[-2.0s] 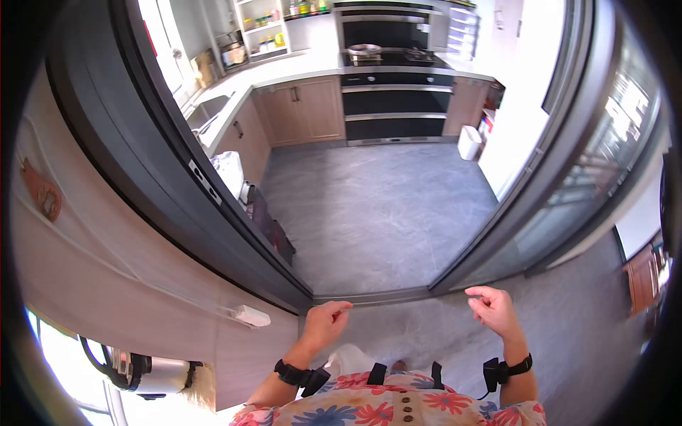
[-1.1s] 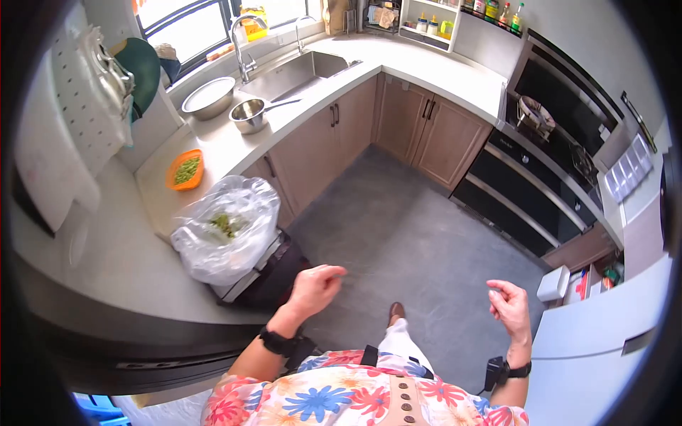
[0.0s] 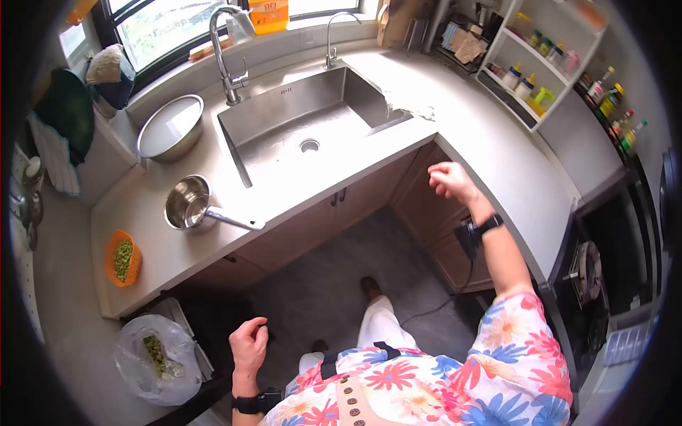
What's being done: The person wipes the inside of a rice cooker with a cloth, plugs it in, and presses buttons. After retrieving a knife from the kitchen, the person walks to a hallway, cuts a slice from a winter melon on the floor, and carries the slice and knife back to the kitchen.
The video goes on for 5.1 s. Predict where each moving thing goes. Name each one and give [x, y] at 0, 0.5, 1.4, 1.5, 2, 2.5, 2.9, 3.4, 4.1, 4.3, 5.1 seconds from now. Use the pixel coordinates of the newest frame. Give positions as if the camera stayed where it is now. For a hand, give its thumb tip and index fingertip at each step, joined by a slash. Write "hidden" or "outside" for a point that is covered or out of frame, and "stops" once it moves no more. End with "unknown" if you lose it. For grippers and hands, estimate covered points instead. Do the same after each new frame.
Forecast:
white cloth: [409, 106] [402, 94] outside outside outside hidden hidden hidden hidden hidden [28, 237]
left hand: [262, 328]/[264, 322] [297, 298]/[295, 293] outside outside outside unknown
right hand: [434, 175]/[429, 172] [413, 108]/[415, 101] outside outside outside unknown

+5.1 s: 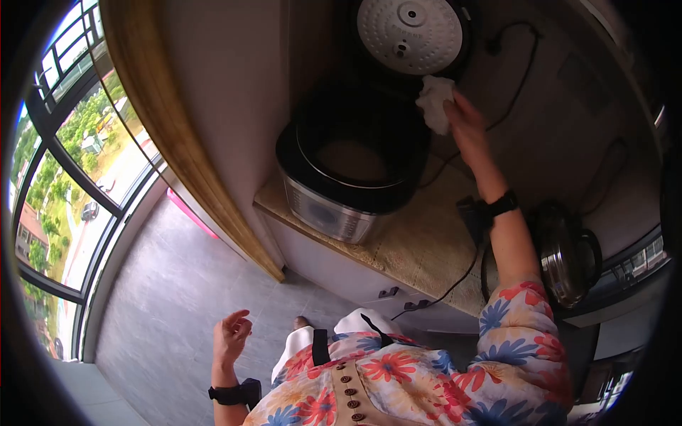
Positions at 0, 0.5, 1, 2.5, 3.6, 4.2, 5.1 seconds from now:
white cloth: [435, 103] [356, 85] [380, 92] [357, 88] [405, 113] [349, 90] [411, 112]
left hand: [247, 324]/[248, 315] [244, 308]/[245, 301] [252, 297]/[252, 289] [252, 293]/[252, 287] [256, 288]/[257, 281] [261, 294]/[261, 287] [260, 289]/[262, 283]
right hand: [447, 102]/[445, 92] [366, 94]/[342, 89] [402, 102]/[380, 99] [370, 92]/[351, 91] [402, 108]/[405, 108] [357, 93]/[348, 91] [416, 101]/[407, 98]

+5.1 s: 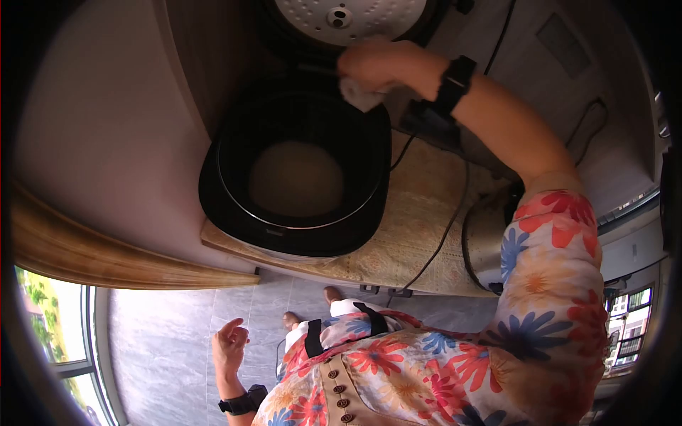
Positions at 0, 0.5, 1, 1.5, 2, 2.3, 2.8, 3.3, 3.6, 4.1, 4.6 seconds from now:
white cloth: [360, 92] [341, 92] [413, 158] [430, 202] stops
rice cooker lid: [350, 13] [350, 13] [350, 13] [350, 13] [340, 0] [290, 129] [298, 138] [300, 146] stops
black power plug with cord: [465, 5] [465, 5] [465, 5] [465, 5] [465, 5] [465, 5] [465, 5] [465, 5] outside outside [576, 51]
left hand: [243, 332]/[242, 323] [248, 333]/[247, 324] [249, 324]/[247, 313] [243, 328]/[242, 315] [229, 342]/[231, 330] [215, 314]/[209, 292] [250, 265]/[250, 219] [247, 263]/[248, 223] [245, 263]/[247, 223] [247, 263]/[249, 221] [247, 261]/[252, 219]
right hand: [367, 83]/[354, 79] [341, 88]/[331, 84] [439, 152]/[419, 144] [455, 13]/[456, 0] outside [384, 208]/[411, 138] [346, 263]/[352, 214] [472, 46]/[470, 4] [468, 12]/outside outside [575, 46]/[572, 49]

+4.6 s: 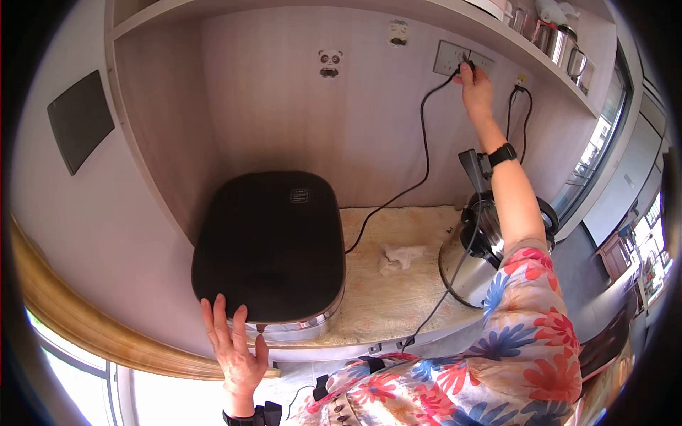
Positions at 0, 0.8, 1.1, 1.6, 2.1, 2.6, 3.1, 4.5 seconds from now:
black power plug with cord: [466, 67] [452, 68] [449, 69] [448, 68] hidden hidden hidden hidden
left hand: [251, 340]/[244, 306] [251, 337]/[243, 303] [249, 337]/[244, 303] [253, 336]/[243, 305] [247, 342]/[246, 303] [246, 336]/[254, 296] [241, 333]/[257, 300] [230, 326]/[257, 298]
right hand: [461, 64]/[463, 67] [447, 59]/[458, 70] [446, 60]/[458, 75] [443, 59]/[446, 72] [433, 66]/[435, 72] [345, 330]/[353, 290] [315, 340]/[344, 298] [351, 320]/[365, 293]

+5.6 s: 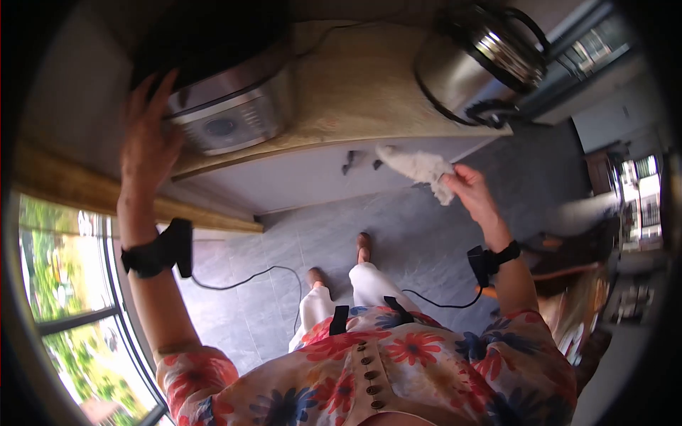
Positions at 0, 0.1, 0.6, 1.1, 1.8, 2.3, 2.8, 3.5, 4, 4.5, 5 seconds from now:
white cloth: [419, 168] [432, 191] [499, 251] [530, 237] [551, 173] [533, 110] [522, 61] outside outside outside outside
left hand: [165, 123]/[175, 70] [165, 124]/[174, 71] [365, 200]/[373, 175] [480, 199]/[485, 188] [551, 128]/[553, 125] [595, 48]/[599, 47] outside outside outside outside outside
right hand: [444, 176]/[440, 173] [455, 196]/[450, 193] [514, 258]/[511, 259] [542, 241]/[538, 240] [561, 172]/[558, 172] [543, 108]/[542, 111] [528, 56]/[528, 58] outside outside outside outside

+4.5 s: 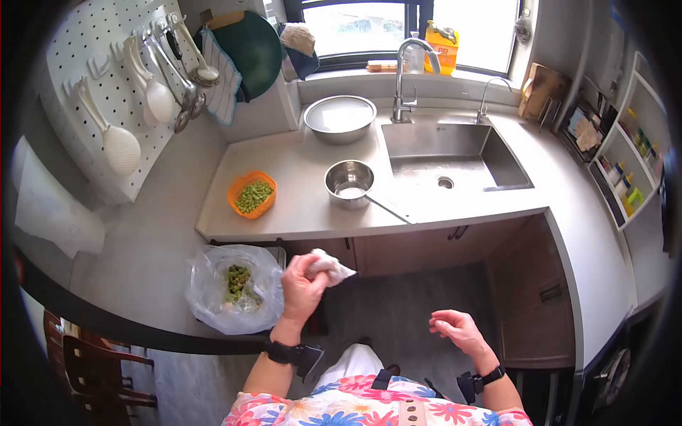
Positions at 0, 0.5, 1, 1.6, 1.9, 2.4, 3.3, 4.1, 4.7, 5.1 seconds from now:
white cloth: [330, 268] [299, 202] [299, 202] [299, 202] [299, 202] [299, 202] [299, 202] [299, 202] hidden hidden
steel cleaver: hidden hidden hidden [602, 106] [602, 106] [604, 98] [558, 98] [276, 317] [163, 376] [126, 358]
left hand: [321, 271]/[319, 259] [312, 198]/[303, 178] [385, 150]/[379, 139] [491, 104]/[486, 92] [494, 108]/[489, 96] [494, 111]/[489, 102] [471, 177]/[464, 165] [321, 415]/[311, 412] outside outside
right hand: [437, 322]/[433, 317] [535, 281]/[531, 279] [607, 184]/[604, 184] [605, 117]/[602, 116] [602, 111]/[597, 110] [607, 101]/[598, 98] [568, 100]/[564, 100] [332, 316]/[307, 299] [176, 371]/[179, 369] [135, 356]/[137, 354]

